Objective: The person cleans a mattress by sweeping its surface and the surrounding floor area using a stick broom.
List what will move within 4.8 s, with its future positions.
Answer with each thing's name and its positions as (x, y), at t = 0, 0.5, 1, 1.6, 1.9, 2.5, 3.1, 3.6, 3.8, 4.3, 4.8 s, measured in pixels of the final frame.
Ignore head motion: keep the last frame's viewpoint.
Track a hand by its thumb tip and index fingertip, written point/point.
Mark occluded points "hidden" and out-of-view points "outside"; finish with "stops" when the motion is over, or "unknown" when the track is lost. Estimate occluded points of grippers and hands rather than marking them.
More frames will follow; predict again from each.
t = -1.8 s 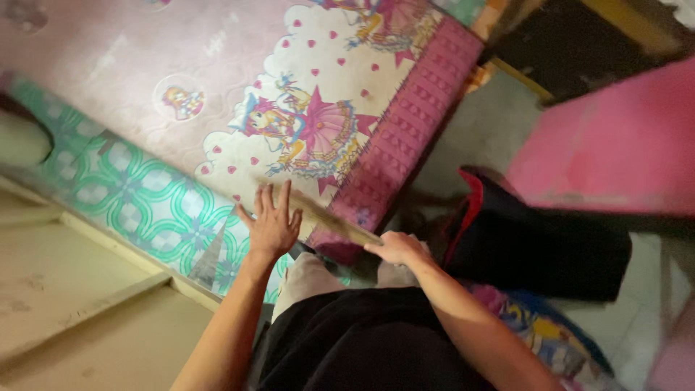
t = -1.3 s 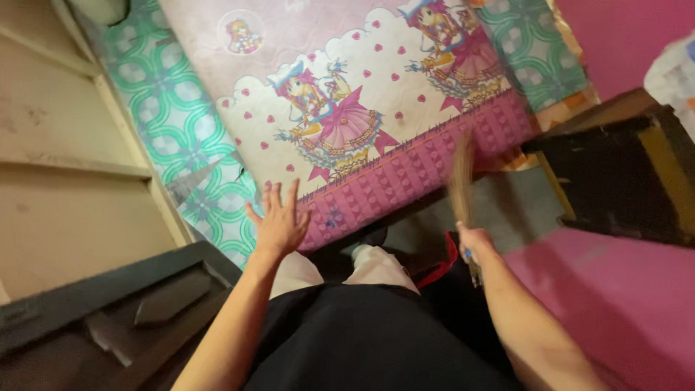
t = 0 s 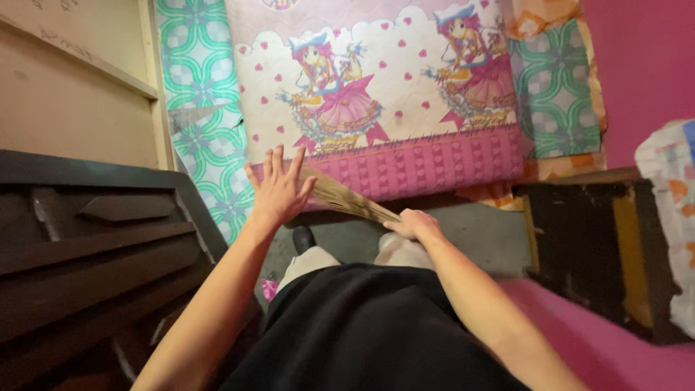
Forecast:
short stick broom: (358, 204) (510, 173) (454, 156) (465, 160) (573, 89) (495, 147) (474, 174) (560, 22) (574, 2) outside outside
left hand: (313, 181)/(301, 147) (353, 189)/(340, 157) (377, 168)/(366, 134) (444, 154)/(428, 124) (472, 159)/(447, 133) (474, 153)/(451, 127) (456, 164)/(431, 142) (481, 134)/(458, 101) (486, 133)/(464, 97) (538, 50)/(516, 17) outside
right hand: (390, 224)/(402, 224) (502, 196)/(509, 203) (480, 194)/(491, 203) (513, 172)/(516, 170) (585, 111)/(599, 130) (547, 157)/(555, 155) (513, 178)/(532, 183) (608, 67)/(614, 75) (627, 52)/(633, 58) (651, 5)/(661, 25) outside

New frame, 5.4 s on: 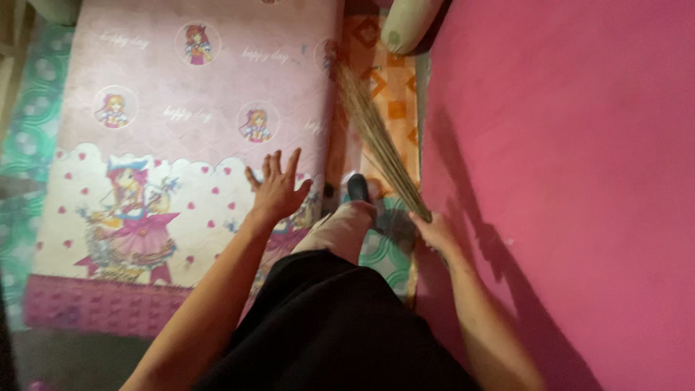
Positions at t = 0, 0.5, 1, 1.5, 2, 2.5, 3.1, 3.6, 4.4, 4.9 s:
short stick broom: (387, 154) (370, 59) (342, 1) outside (330, 13) outside (320, 60) outside (274, 30) (308, 169)
left hand: (310, 182)/(296, 148) (302, 84)/(280, 55) (281, 60)/(246, 41) outside (316, 3)/(283, 10) (325, 30)/(292, 40) (331, 24)/(303, 41) (347, 31)/(326, 55) (372, 130)/(352, 158) (369, 181)/(350, 214)
right hand: (410, 213)/(420, 227) (415, 101)/(428, 113) (389, 22)/(403, 31) outside (359, 9)/(371, 6) outside (343, 21)/(346, 20) outside (292, 33)/(312, 23) (318, 123)/(320, 121)

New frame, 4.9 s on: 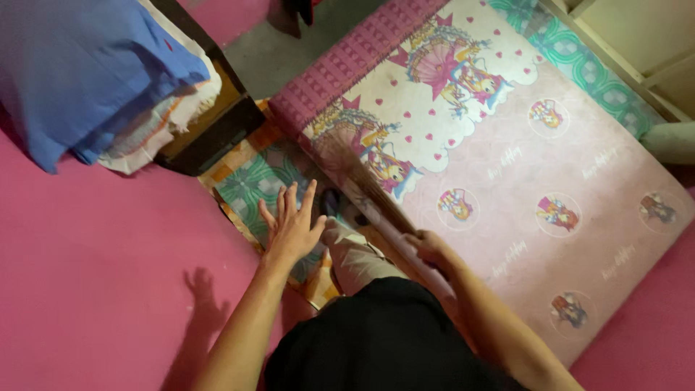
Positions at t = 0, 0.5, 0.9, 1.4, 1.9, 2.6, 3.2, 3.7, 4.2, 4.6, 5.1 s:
short stick broom: (380, 199) (362, 167) (366, 96) (272, 78) (364, 132) (416, 204) (378, 205) (475, 311) (559, 372) (495, 291) outside
left hand: (324, 218)/(311, 180) (267, 133)/(254, 90) (248, 76)/(237, 34) (231, 18)/outside (234, 14)/outside (300, 91)/(314, 62) (362, 150)/(386, 127) (423, 168)/(450, 152) (476, 205)/(499, 181) (533, 285)/(558, 259) (486, 277)/(500, 247)
right hand: (409, 234)/(411, 240) (368, 195)/(373, 198) (367, 126)/(371, 139) (286, 102)/(290, 116) (349, 142)/(338, 165) (395, 224)/(388, 239) (365, 242)/(366, 246) (448, 325)/(442, 337) (532, 381)/outside (491, 334)/(484, 347) outside

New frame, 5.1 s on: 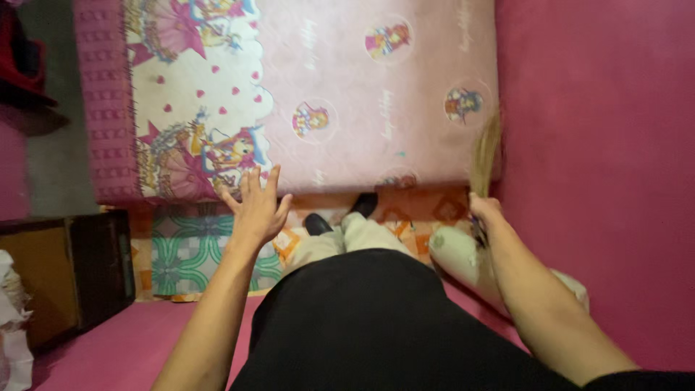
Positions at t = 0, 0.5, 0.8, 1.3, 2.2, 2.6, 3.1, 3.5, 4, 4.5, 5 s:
short stick broom: (482, 174) (382, 169) (493, 162) (384, 179) (315, 155) (263, 197) (216, 111) (148, 197) (139, 131) (57, 206) (138, 132)
left hand: (289, 199)/(275, 167) (300, 212)/(286, 181) (321, 220)/(303, 193) (333, 243)/(310, 219) (237, 296)/(207, 285) (156, 281)/(125, 269) (84, 263)/(55, 252) (5, 255)/outside outside outside outside
right hand: (470, 191)/(470, 209) (411, 206)/(421, 203) (492, 186)/(501, 198) (415, 203)/(422, 197) (345, 173)/(363, 180) (287, 200)/(306, 205) (234, 131)/(258, 139) (178, 200)/(197, 202) (148, 153)/(167, 166) (96, 206)/(123, 202) (142, 156)/(152, 172)

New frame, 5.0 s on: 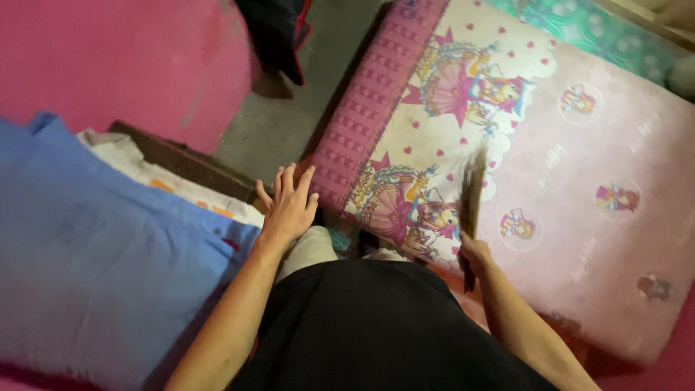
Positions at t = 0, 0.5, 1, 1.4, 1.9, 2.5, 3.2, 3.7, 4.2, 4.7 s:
short stick broom: (470, 214) (394, 188) (488, 258) (416, 226) (496, 265) (392, 144) (408, 97) outside outside outside
left hand: (315, 197)/(310, 168) (330, 160)/(334, 133) (375, 165)/(384, 139) (423, 191)/(441, 163) (439, 190)/(458, 166) (367, 73)/(381, 46) outside outside outside outside
right hand: (458, 232)/(458, 250) (408, 234)/(416, 241) (471, 277)/(462, 300) (414, 255)/(414, 274) (478, 277)/(468, 293) (381, 166)/(377, 183) (394, 101)/(383, 115) (408, 21)/(401, 41) outside outside

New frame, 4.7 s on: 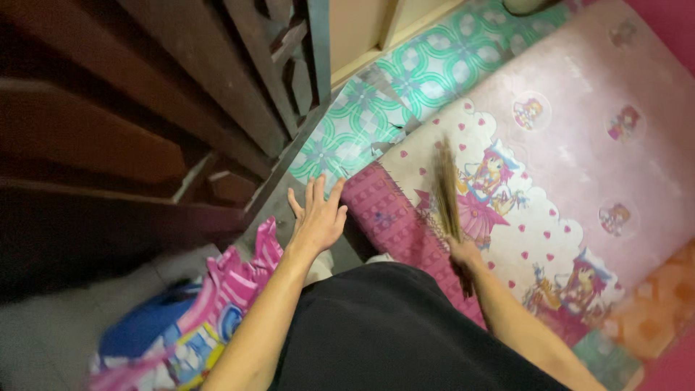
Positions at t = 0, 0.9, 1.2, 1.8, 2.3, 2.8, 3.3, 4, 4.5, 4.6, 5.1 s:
short stick broom: (452, 212) (428, 148) (440, 120) (481, 195) (521, 57) (626, 22) outside outside outside outside outside
left hand: (344, 210)/(341, 179) (348, 110)/(357, 80) (396, 64)/(410, 40) (487, 13)/(505, 4) outside outside outside outside outside outside outside
right hand: (444, 236)/(449, 257) (416, 179)/(419, 190) (428, 148)/(427, 166) (462, 192)/(444, 191) (507, 64)/(493, 72) (602, 28)/(583, 36) outside (673, 7)/(658, 1) outside outside outside

